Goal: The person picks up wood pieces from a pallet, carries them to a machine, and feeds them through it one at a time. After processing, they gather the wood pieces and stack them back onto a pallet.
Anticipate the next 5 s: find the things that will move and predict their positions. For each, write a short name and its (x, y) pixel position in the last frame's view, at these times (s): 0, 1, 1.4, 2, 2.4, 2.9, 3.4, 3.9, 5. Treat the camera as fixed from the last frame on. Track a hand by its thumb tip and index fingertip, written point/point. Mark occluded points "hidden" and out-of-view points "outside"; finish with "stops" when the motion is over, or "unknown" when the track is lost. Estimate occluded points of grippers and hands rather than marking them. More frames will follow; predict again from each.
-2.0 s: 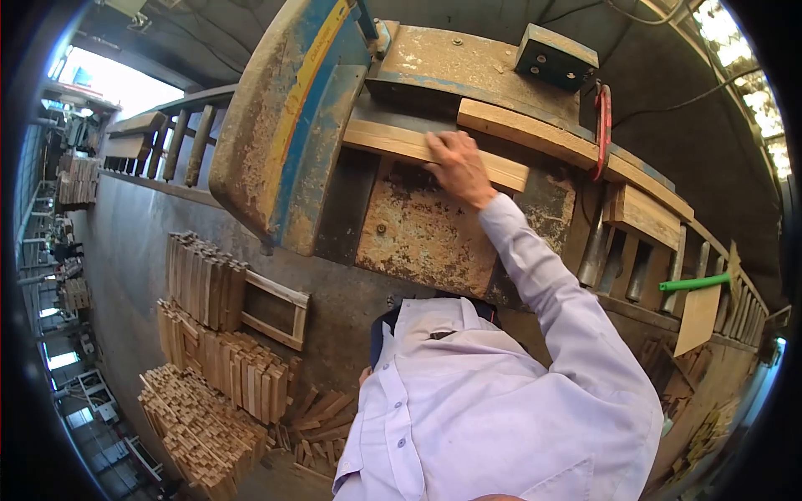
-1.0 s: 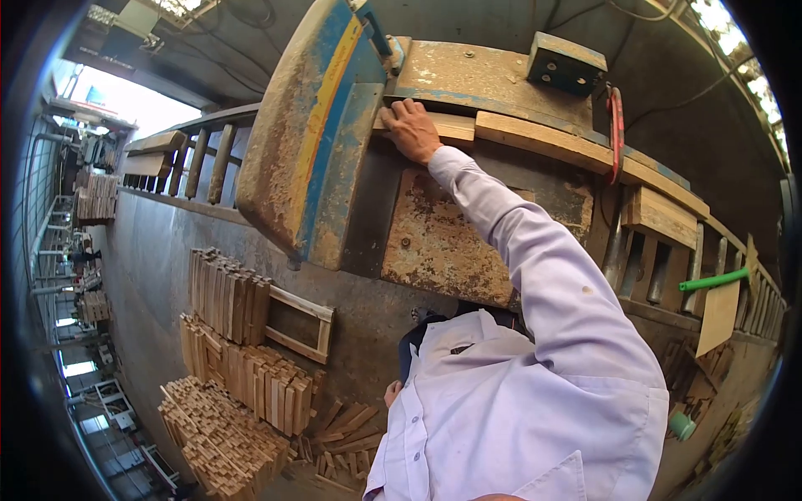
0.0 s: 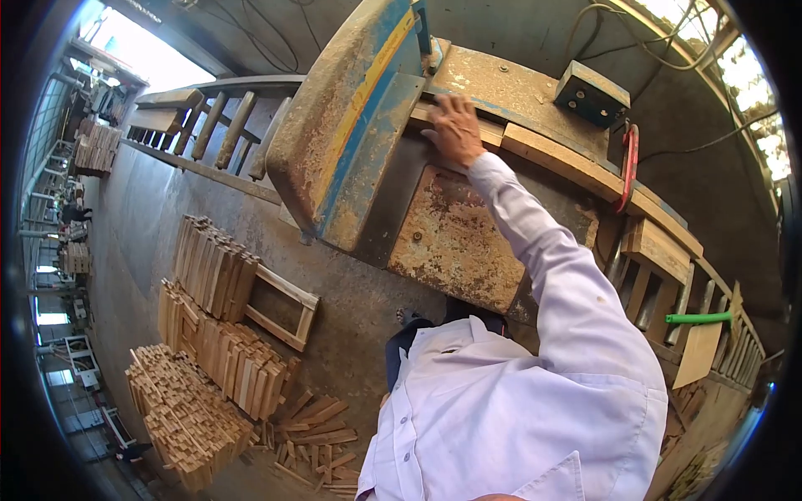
pair of short wood pieces: (456, 125) (471, 120) (475, 118) (486, 112) (483, 108) (476, 106) (481, 109) (469, 129) (442, 163)
right hand: (428, 133)/(432, 106) (496, 141)/(487, 127) (489, 137)/(485, 113) (506, 127)/(509, 101) (498, 125)/(504, 93) (495, 125)/(500, 90) (498, 128)/(504, 95) (483, 146)/(483, 122) (434, 181)/(453, 165)

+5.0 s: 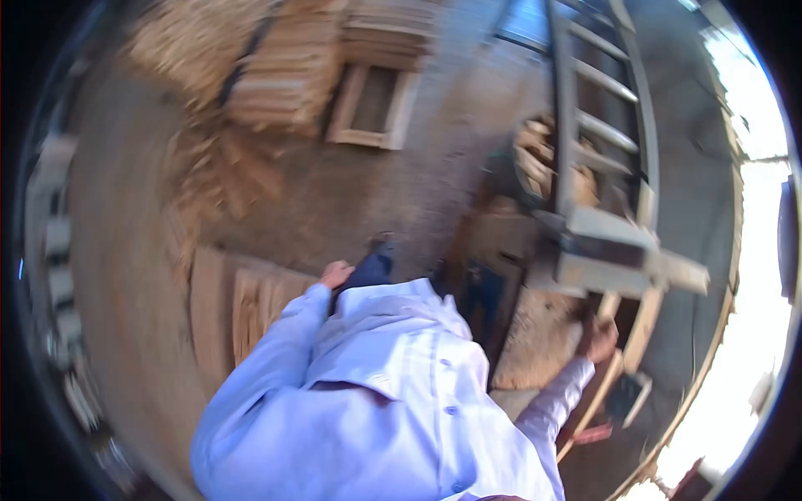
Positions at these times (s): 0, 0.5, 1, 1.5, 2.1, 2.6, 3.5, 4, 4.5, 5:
pair of short wood pieces: (604, 319) (585, 330) (562, 363) (545, 375) (554, 349) (550, 386) (525, 467) (524, 469) hidden hidden
left hand: (354, 269)/(348, 271) (361, 251)/(358, 252) (369, 247)/(364, 244) (462, 257)/(459, 252) (522, 377)/(552, 357) (522, 394)/(554, 367) (495, 336)/(499, 319) (499, 330)/(498, 312) (451, 289)/(445, 271) (309, 244)/(303, 239)
right hand: (592, 315)/(601, 325) (563, 349)/(567, 349) (532, 394)/(528, 364) (509, 407)/(505, 367) (491, 362)/(516, 332) (510, 370)/(534, 367) (515, 467)/(506, 463) (511, 460)/(500, 462) (538, 444)/(537, 451) (426, 276)/(429, 270)

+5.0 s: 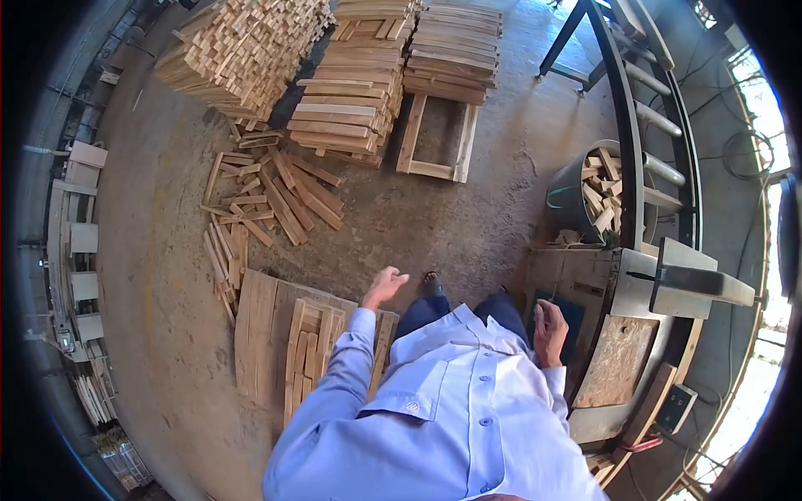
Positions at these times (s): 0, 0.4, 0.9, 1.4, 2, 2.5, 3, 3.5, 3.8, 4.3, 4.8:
long wooden slat: (446, 81) (446, 81) (446, 81) (446, 81) (446, 81) (446, 81) (449, 88) (441, 96) (437, 84) (524, 160) (570, 312)
bundle of long wooden slats: (445, 89) (445, 89) (445, 89) (445, 89) (445, 89) (445, 89) (446, 90) (432, 89) (440, 78) (537, 164) (579, 334)
left hand: (409, 279)/(397, 273) (399, 283)/(392, 284) (391, 267)/(389, 276) (390, 175)/(389, 184) (389, 188)/(391, 196) (445, 131)/(440, 142) (452, 82)/(456, 96) (443, 69)/(447, 83) (458, 64)/(449, 72) (506, 153)/(521, 115) (573, 312)/(613, 301)
right hand: (540, 309)/(541, 304) (509, 255)/(509, 249) (508, 165)/(509, 164) (526, 178)/(526, 181) (508, 89)/(511, 102) (488, 77)/(501, 88) (483, 81)/(490, 91) (477, 85)/(486, 90) (502, 100)/(506, 102) (581, 154)/(563, 150) (602, 377)/(601, 356)

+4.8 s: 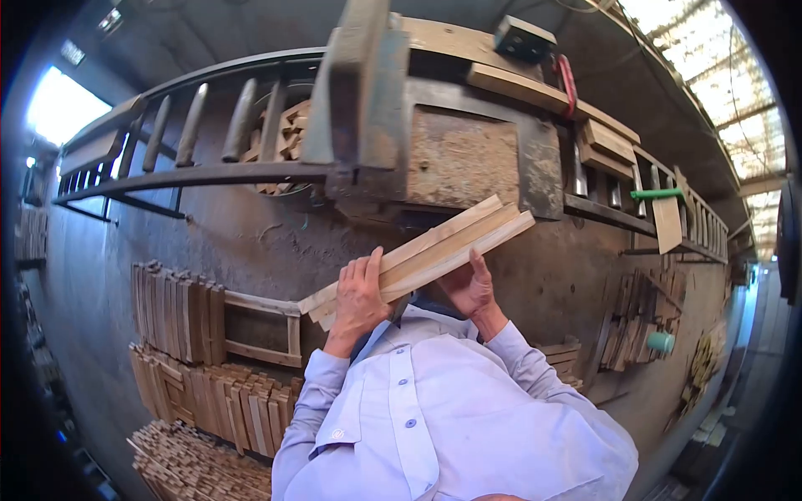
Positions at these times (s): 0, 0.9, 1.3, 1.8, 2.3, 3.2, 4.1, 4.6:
long wooden slat: (403, 252) (477, 160) (486, 157) (485, 153) (480, 156) (512, 130) (505, 123) (488, 128)
bundle of long wooden slats: (424, 266) (489, 177) (499, 169) stops
left hand: (396, 296)/(379, 249) (459, 176)/(478, 144) (488, 166)/(498, 140) (487, 132)/(474, 134) (485, 132)/(472, 129) (539, 113)/(544, 98) (508, 88)/(520, 90) (501, 97)/(502, 89)
right hand: (473, 252)/(449, 236) (564, 216)/(567, 212) (573, 177)/(577, 173) (572, 174)/(574, 173) (559, 152)/(561, 146) (601, 148)/(595, 135) (592, 152)/(585, 134) (581, 150)/(575, 131)

